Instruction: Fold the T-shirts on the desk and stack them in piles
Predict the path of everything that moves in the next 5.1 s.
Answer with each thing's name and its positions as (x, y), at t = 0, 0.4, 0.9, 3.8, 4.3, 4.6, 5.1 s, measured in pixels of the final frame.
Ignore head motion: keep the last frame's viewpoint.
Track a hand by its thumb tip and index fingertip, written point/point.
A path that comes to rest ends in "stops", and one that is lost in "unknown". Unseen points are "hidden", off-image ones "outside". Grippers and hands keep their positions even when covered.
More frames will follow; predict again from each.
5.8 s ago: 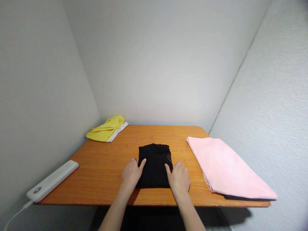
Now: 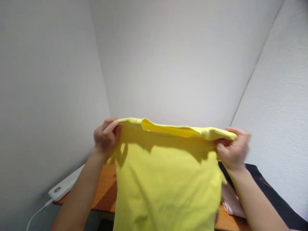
yellow T-shirt: (167, 180) (160, 180) (160, 166) (153, 182) (147, 185) (149, 185) (153, 184)
left hand: (119, 126)/(118, 121) (146, 154)/(143, 148) (147, 148)/(142, 143) unknown
right hand: (212, 135)/(217, 126) (174, 156)/(178, 151) unknown

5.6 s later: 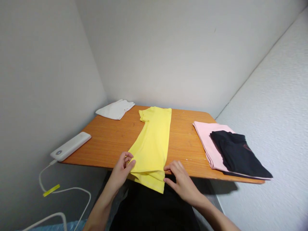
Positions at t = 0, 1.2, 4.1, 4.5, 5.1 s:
yellow T-shirt: (153, 144) (153, 151) (159, 144) (156, 139) (156, 133)
left hand: (136, 160)/(133, 158) (126, 169)/(127, 169) unknown
right hand: (165, 179)/(166, 175) (158, 139)/(159, 141) (150, 118)/(153, 113) (146, 118)/(150, 112) (146, 119)/(149, 112)

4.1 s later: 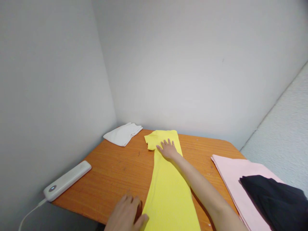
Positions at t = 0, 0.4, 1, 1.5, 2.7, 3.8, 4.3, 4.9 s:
yellow T-shirt: (168, 183) (165, 173) (166, 165) (170, 165) (168, 173) (172, 200) (172, 206) (175, 222)
right hand: (158, 146)/(161, 140) (154, 146)/(158, 138) (153, 147)/(157, 138) (143, 161)/(152, 150) (158, 157)/(156, 152) outside/(189, 226) outside (219, 223)/(207, 222)

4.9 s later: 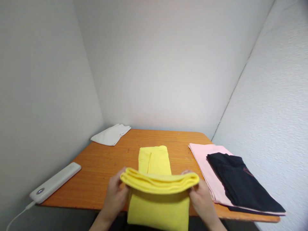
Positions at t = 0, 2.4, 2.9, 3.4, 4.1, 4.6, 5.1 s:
yellow T-shirt: (156, 186) (241, 177) hidden hidden (236, 180) stops
white T-shirt: (111, 135) (111, 135) (112, 133) (131, 160) (146, 184) (165, 196) (160, 214)
left hand: (135, 175)/(136, 176) (206, 148)/(199, 142) (124, 141)/(121, 138) (144, 165)/(143, 167) (134, 159)/(135, 158) outside/(155, 212) (155, 196)/(157, 193)
right hand: (184, 178)/(179, 183) (222, 165)/(224, 155) unknown

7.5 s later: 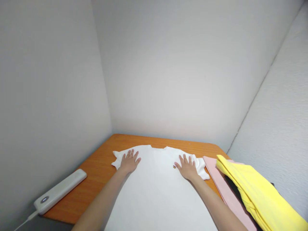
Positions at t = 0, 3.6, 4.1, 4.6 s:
white T-shirt: (160, 189) (142, 189) (157, 179) (157, 179)
right hand: (177, 164)/(181, 156) (154, 160)/(155, 152) (168, 159)/(169, 151) (169, 159)/(170, 151)

